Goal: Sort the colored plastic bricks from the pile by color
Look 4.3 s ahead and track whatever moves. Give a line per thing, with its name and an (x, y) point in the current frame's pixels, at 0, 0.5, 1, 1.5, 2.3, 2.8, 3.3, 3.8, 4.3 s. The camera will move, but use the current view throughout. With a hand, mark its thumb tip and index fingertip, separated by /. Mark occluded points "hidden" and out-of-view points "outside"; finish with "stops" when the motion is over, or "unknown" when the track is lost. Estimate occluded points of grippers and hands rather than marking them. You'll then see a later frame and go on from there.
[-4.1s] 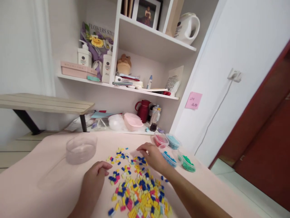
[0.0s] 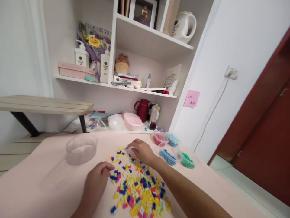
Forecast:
small light blue brick: (127, 148) (130, 148) (172, 142) (178, 148) hidden hidden hidden hidden hidden
right hand: (134, 149)/(129, 146) (131, 150)/(130, 150) (173, 144)/(171, 144) (179, 148)/(176, 144) (166, 157)/(159, 153) (158, 165)/(149, 156) (157, 166)/(150, 160) (156, 166)/(150, 165) (147, 154)/(146, 154)

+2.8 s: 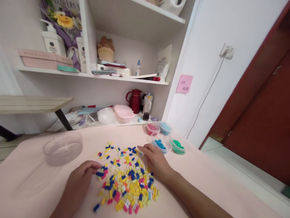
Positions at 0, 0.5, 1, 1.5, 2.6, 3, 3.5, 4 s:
small pale blue brick: hidden hidden hidden hidden (122, 157) (146, 137) (160, 127) (160, 128)
right hand: (146, 156)/(137, 149) (146, 158)/(139, 152) (145, 157)/(139, 157) (135, 147)/(134, 147) (124, 159)/(121, 160) (150, 140)/(147, 140) (165, 127)/(159, 127) (168, 126)/(160, 129)

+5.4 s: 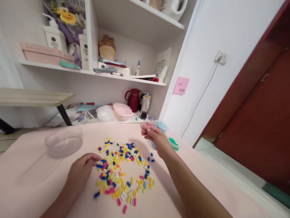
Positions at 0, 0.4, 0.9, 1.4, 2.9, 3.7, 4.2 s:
pile of mixed colored bricks: (123, 170) (123, 170) (117, 170) (115, 167) stops
right hand: (146, 128)/(142, 129) (151, 164)/(148, 152) (123, 170)/(122, 150) (127, 177)/(124, 177) (165, 131)/(161, 128) outside (137, 160)/(131, 166)

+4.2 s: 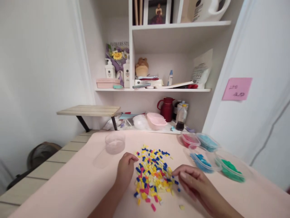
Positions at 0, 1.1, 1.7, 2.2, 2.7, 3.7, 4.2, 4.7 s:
clear plastic lid: (102, 157) (92, 172) (93, 186) outside outside (218, 144) (168, 142) (168, 141)
left hand: (132, 162)/(138, 162) (101, 183)/(102, 186) outside/(99, 177) outside unknown
right hand: (178, 172)/(171, 177) (181, 167)/(174, 172) (185, 167)/(177, 169) (184, 170)/(176, 170) (187, 167)/(176, 167) (210, 151)/(204, 146) (178, 140)/(177, 136) (174, 138)/(173, 134)

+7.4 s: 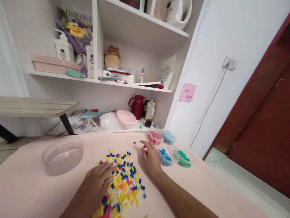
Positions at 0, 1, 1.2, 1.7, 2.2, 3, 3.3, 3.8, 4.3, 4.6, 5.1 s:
small dark blue brick: hidden (133, 164) (134, 165) (137, 162) (138, 156) (143, 151) stops
right hand: (144, 151)/(141, 142) (139, 165)/(133, 165) (138, 169)/(133, 167) (140, 164)/(138, 164) (142, 157)/(137, 157) (135, 168)/(134, 167) (135, 166)/(134, 166) (136, 163)/(132, 164) (135, 169)/(131, 167) (133, 164)/(135, 161) (135, 159)/(138, 160)

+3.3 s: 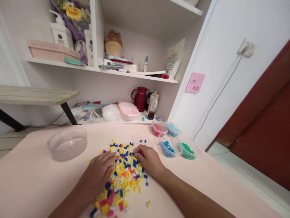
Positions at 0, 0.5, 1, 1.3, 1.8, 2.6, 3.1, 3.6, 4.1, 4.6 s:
right hand: (137, 155)/(136, 156) (138, 153)/(134, 153) (137, 158)/(133, 156) (136, 153)/(137, 150) (137, 148)/(140, 149) (142, 163)/(138, 160) (140, 161)/(136, 161) (139, 161)/(135, 159) (138, 161)/(134, 159) (148, 144)/(145, 139)

